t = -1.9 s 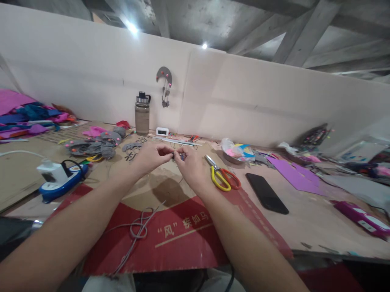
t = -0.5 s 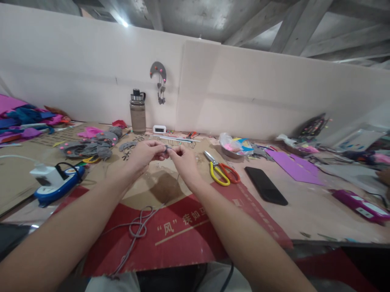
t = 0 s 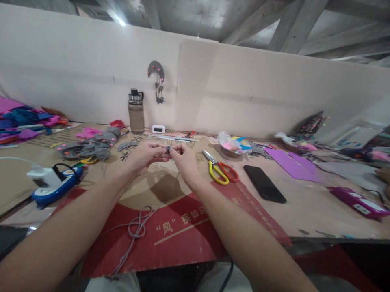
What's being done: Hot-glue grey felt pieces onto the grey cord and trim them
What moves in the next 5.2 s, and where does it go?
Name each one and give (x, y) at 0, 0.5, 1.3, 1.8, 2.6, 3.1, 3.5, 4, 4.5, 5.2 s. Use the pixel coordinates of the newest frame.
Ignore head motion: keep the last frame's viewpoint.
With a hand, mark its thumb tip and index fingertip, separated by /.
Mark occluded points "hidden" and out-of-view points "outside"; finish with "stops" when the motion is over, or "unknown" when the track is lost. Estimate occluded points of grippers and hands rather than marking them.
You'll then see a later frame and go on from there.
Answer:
small grey felt piece: (168, 149) (163, 147) (149, 136) (148, 137) (147, 137) (148, 137) (148, 137) (147, 137) (147, 136) (161, 138)
blue hot glue gun: hidden hidden (174, 154) (179, 155) (169, 140) (168, 140) (169, 141) (168, 141) (169, 140) (171, 156)
left hand: (170, 150)/(170, 150) (163, 144)/(161, 147) (147, 135)/(147, 136) (148, 135)/(148, 138) (145, 137)/(145, 137) (147, 137)/(148, 138) (147, 135)/(146, 139) (147, 136)/(146, 139) (145, 135)/(145, 137) (159, 142)/(160, 139)
right hand: (172, 149)/(171, 151) (169, 149)/(168, 150) (176, 150)/(174, 155) (181, 162)/(182, 162) (170, 153)/(168, 143) (170, 153)/(167, 146) (170, 153)/(167, 147) (169, 154)/(167, 149) (169, 153)/(168, 147) (171, 146)/(175, 144)

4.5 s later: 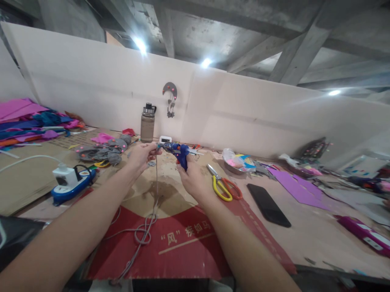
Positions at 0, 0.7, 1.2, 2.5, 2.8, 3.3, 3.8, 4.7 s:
small grey felt piece: (160, 146) (174, 149) (177, 153) (180, 157) (181, 160) stops
blue hot glue gun: (180, 152) (185, 167) stops
left hand: (159, 145)/(158, 146) (172, 152)/(173, 150) (175, 152)/(175, 153) (180, 157)/(179, 157) (182, 159)/(181, 157) (179, 158)/(180, 161) (180, 165)/(182, 164) (180, 167)/(179, 168)
right hand: (180, 164)/(178, 158) (182, 157)/(185, 156) (178, 157)/(179, 158) (184, 157)/(182, 158) (184, 158)/(182, 161) (183, 160)/(181, 163) (182, 164)/(180, 166) (180, 167)/(177, 168)

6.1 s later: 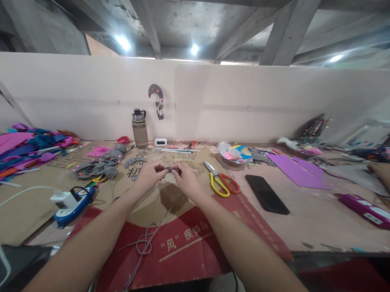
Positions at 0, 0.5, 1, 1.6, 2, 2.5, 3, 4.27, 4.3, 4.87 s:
small grey felt piece: (169, 169) (171, 169) (170, 169) (165, 165) (153, 156) (133, 147) (148, 150) (149, 155) stops
blue hot glue gun: (184, 169) (184, 169) (184, 169) (184, 169) (184, 169) (177, 171) (184, 162) (174, 159) stops
left hand: (168, 171)/(167, 172) (170, 173)/(171, 174) (167, 173)/(170, 174) (165, 165)/(163, 168) (155, 157)/(153, 158) (134, 147)/(134, 150) (146, 152)/(148, 153) (150, 153)/(152, 156) stops
right hand: (173, 171)/(170, 170) (174, 170)/(173, 172) (173, 171)/(172, 170) (170, 172)/(168, 176) (164, 178)/(159, 181) (178, 168)/(181, 171) (184, 171)/(184, 171) (170, 171)/(169, 167) stops

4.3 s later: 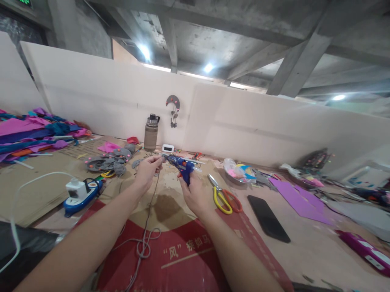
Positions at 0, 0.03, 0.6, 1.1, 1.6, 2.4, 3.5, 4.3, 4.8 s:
small grey felt piece: (163, 158) (163, 158) (163, 157) (163, 156) (169, 161) (178, 169) stops
blue hot glue gun: (183, 166) (184, 166) (184, 166) (192, 162) hidden hidden hidden hidden hidden
left hand: (165, 157)/(165, 160) (165, 157)/(165, 160) (165, 157)/(165, 160) (165, 157)/(164, 159) (168, 163)/(169, 163) (176, 170)/(177, 169) stops

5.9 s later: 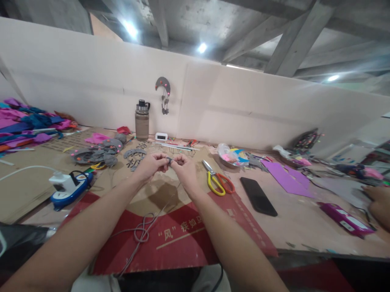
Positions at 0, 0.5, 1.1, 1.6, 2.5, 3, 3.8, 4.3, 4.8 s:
small grey felt piece: (169, 161) (173, 163) (169, 163) (173, 163) (170, 160) (162, 151) (150, 141) (152, 142) (154, 142)
blue hot glue gun: hidden (183, 175) (183, 175) (183, 175) (183, 175) (183, 175) (180, 166) (186, 146) (176, 151)
left hand: (171, 160)/(170, 162) (171, 162)/(173, 161) (170, 162)/(169, 163) (171, 167)/(172, 167) (171, 160)/(169, 162) (163, 152)/(162, 153) (150, 143)/(149, 141) (153, 144)/(152, 145) (154, 145)/(153, 145)
right hand: (172, 161)/(174, 162) (176, 164)/(177, 165) (173, 162)/(172, 164) (175, 166)/(174, 166) (173, 162)/(172, 167) (170, 163)/(167, 167) (182, 171)/(185, 170) (184, 161)/(183, 153) (177, 164)/(173, 159)

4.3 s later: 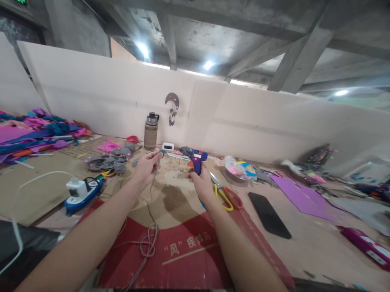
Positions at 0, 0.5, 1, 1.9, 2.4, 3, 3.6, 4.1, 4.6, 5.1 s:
small grey felt piece: (162, 152) (164, 152) (165, 153) (165, 153) (163, 153) (175, 165) (180, 166) stops
blue hot glue gun: (195, 157) (186, 162) (184, 162) (184, 163) (192, 162) (185, 168) (179, 174) stops
left hand: (163, 154)/(162, 154) (164, 155)/(163, 155) (166, 155)/(165, 156) (165, 155)/(164, 156) (164, 155)/(161, 156) (172, 166)/(175, 164) (178, 167)/(178, 167) stops
right hand: (193, 172)/(191, 164) (185, 174)/(182, 169) (184, 175)/(181, 170) (183, 175)/(181, 170) (189, 174)/(189, 170) (176, 170)/(180, 168) (183, 167)/(181, 169) (183, 167)/(178, 171) stops

